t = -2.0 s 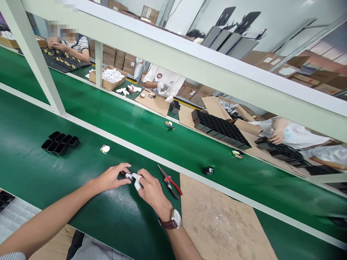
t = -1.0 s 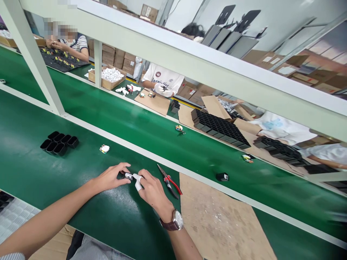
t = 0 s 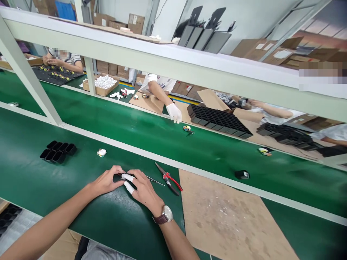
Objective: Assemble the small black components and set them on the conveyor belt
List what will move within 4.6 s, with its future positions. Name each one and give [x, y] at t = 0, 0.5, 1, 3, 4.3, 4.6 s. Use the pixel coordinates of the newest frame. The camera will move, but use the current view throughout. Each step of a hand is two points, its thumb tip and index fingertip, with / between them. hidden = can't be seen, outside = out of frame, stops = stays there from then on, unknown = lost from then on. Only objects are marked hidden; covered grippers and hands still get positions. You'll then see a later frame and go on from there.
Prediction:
black housing with white insert: [119, 178] [135, 169] [136, 161] [170, 152] stops
black plastic housing: [71, 149] [71, 149] [71, 149] [66, 148] [108, 170] [105, 171]
white-capped circuit module: [101, 152] [101, 152] [101, 152] [101, 152] [128, 172] [136, 177]
left hand: [123, 182]/[124, 172] [122, 165]/[119, 165] [119, 154]/[115, 156] [80, 150]/[80, 145] [116, 180]/[112, 170] [111, 179]/[110, 163]
right hand: [127, 183]/[122, 175] [151, 180]/[145, 171] [152, 182]/[146, 174] unknown

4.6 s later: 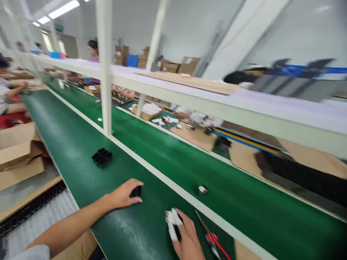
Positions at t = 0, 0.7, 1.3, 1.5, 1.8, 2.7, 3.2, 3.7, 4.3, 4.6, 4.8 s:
black plastic housing: [136, 191] [156, 199] [151, 203] [152, 207] [153, 206] [153, 206] [156, 204] [161, 212] [171, 224] stops
white-capped circuit module: [170, 217] [173, 217] [167, 209] [166, 211] [163, 211] [159, 208] [156, 205] [157, 209] [163, 217] stops
white-capped circuit module: hidden [138, 142] [138, 142] [138, 142] [138, 142] [138, 142] [138, 142] [138, 142] [164, 170] [151, 182] [151, 182]
left hand: [142, 203]/[144, 185] [155, 212]/[160, 189] [152, 221]/[160, 197] [153, 221]/[160, 207] [153, 213]/[159, 203] [153, 214]/[160, 204] [153, 209]/[158, 200] [149, 198]/[159, 188] [164, 168]/[161, 172] [153, 160]/[150, 159] [147, 146]/[147, 141]
right hand: [177, 232]/[170, 215] [176, 225]/[178, 211] [171, 219]/[170, 206] [170, 220]/[170, 207] [167, 221]/[167, 205] [161, 217]/[160, 207] [154, 215]/[155, 204] [156, 215]/[157, 200] [161, 221]/[160, 206] stops

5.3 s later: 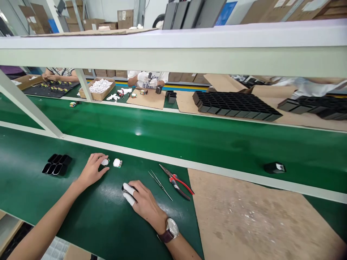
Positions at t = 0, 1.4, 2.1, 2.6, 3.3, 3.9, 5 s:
metal tweezers: [160, 185] [139, 193] [135, 193] [144, 190] [154, 195] [154, 195] [134, 201]
left hand: [108, 166]/[110, 157] [127, 198]/[128, 190] [128, 198]/[127, 190] [127, 198]/[127, 190] [127, 197]/[128, 191] [128, 198]/[128, 190] [131, 207]/[132, 190]
right hand: [127, 194]/[123, 186] [150, 201]/[144, 201] [143, 198]/[139, 203] [148, 200]/[140, 191] [129, 199]/[121, 191] [133, 198]/[124, 188] [153, 214]/[146, 216]

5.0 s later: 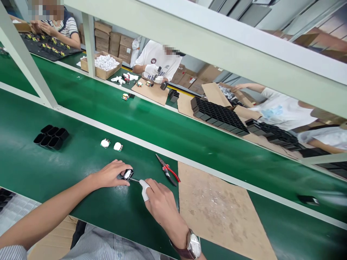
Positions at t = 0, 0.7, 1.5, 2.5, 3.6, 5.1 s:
metal tweezers: [137, 181] [136, 179] [137, 178] [139, 179] [163, 188] [163, 188]
left hand: [130, 186]/[132, 172] [130, 186]/[132, 173] [130, 186]/[132, 173] [127, 182]/[135, 170] [124, 177]/[132, 166] [124, 178]/[130, 172]
right hand: [152, 193]/[145, 194] [151, 189]/[145, 190] [147, 183]/[142, 185] [146, 179]/[137, 176] [132, 178]/[128, 170] [137, 180]/[136, 169]

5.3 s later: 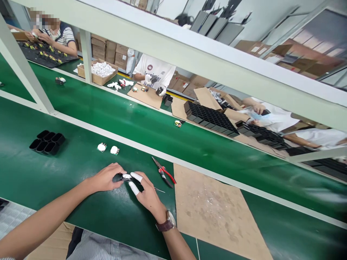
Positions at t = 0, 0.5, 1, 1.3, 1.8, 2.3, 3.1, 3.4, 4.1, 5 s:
black plastic housing: [122, 178] [122, 178] [121, 178] [120, 177] [123, 178] [135, 175] [141, 167] [126, 162] [128, 157] [159, 133]
white-capped circuit module: [126, 176] [127, 177] [126, 176] [126, 176] [127, 177] hidden hidden hidden hidden [161, 131]
metal tweezers: [158, 189] [158, 189] [158, 189] [158, 189] [147, 187] [156, 172] [167, 180] stops
left hand: [121, 181]/[126, 175] [122, 181]/[127, 175] [122, 181]/[127, 176] [122, 182]/[126, 176] [122, 183]/[128, 173] [122, 170]/[123, 166] [120, 157]/[117, 157] [109, 154]/[107, 153] [113, 148]/[109, 148] [144, 163]/[143, 154]
right hand: [133, 183]/[131, 173] [134, 186]/[132, 176] [134, 184]/[131, 174] [133, 182]/[130, 172] [147, 182]/[147, 180] [149, 170]/[146, 168] [145, 173]/[141, 167] [134, 175]/[132, 167] [125, 169]/[122, 161] [167, 156]/[161, 151]

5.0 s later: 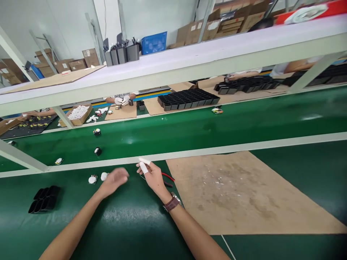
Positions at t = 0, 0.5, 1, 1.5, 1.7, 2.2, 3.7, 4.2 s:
white-capped circuit module: [59, 161] [59, 161] [59, 161] [59, 161] [59, 161] [76, 163] [98, 200] [92, 199]
black plastic housing: hidden hidden hidden hidden hidden hidden [98, 197] [110, 196]
left hand: [126, 179]/[125, 170] [132, 198]/[136, 191] [120, 206]/[124, 201] [119, 204]/[122, 202] [120, 206]/[123, 203] [91, 159]/[90, 154] [101, 202]/[98, 206] [119, 207]/[113, 183]
right hand: [141, 163]/[138, 160] [141, 163]/[137, 161] [134, 170]/[131, 167] [137, 145]/[139, 139] [139, 155]/[140, 151] [166, 188]/[166, 185] [126, 195]/[117, 188] [130, 198]/[122, 185]

